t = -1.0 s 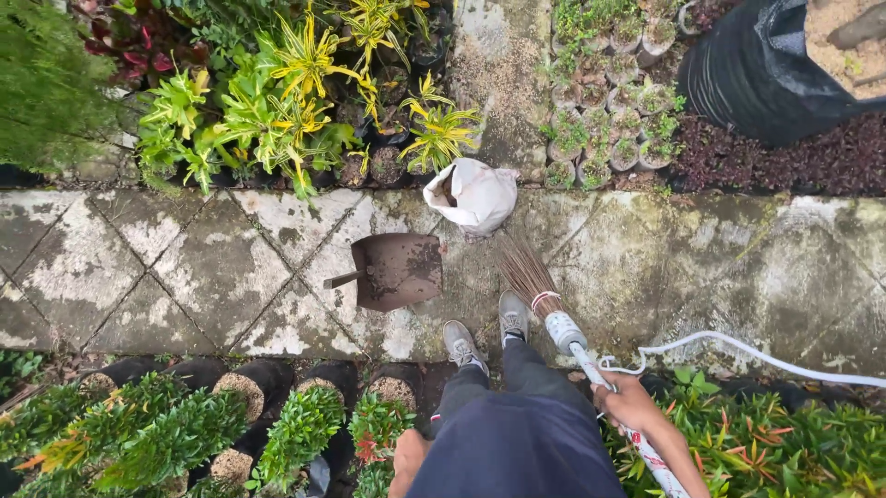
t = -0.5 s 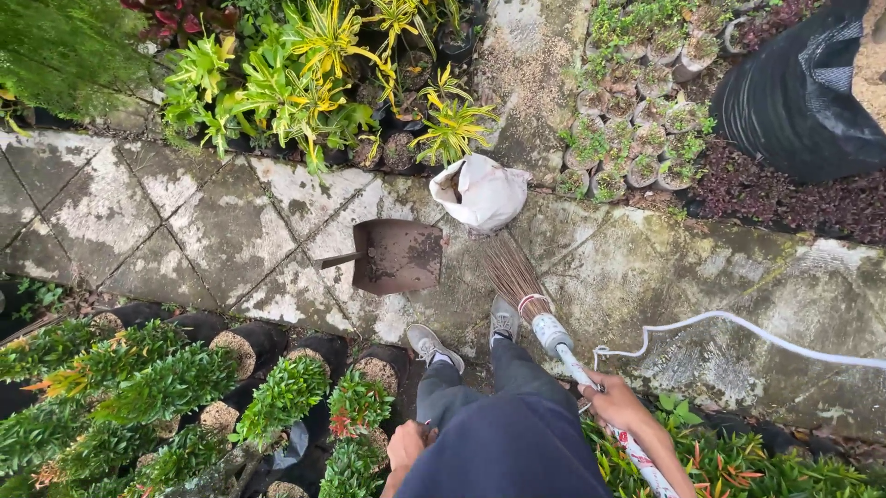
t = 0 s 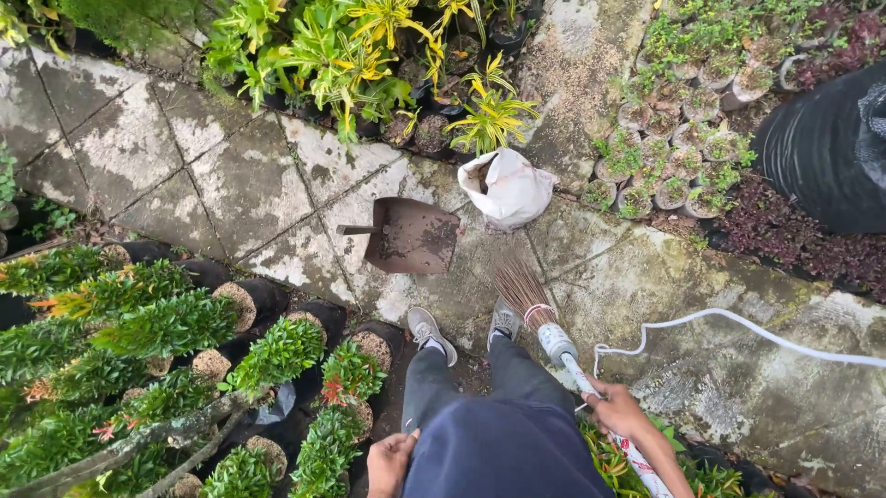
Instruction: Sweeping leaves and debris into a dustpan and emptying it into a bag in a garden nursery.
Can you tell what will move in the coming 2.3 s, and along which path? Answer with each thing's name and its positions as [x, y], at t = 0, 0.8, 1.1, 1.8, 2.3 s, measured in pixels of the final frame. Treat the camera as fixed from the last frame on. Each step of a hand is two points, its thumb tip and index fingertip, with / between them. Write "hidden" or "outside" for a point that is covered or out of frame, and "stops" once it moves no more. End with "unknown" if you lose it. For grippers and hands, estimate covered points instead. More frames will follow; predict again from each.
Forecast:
stick broom with a white patterned handle: [568, 360] [570, 358] [573, 344] [555, 349] [476, 342]
right hand: [584, 398]/[586, 373] [589, 383]/[591, 367] [598, 372]/[596, 356] [571, 382]/[576, 368] [482, 373]/[484, 385]

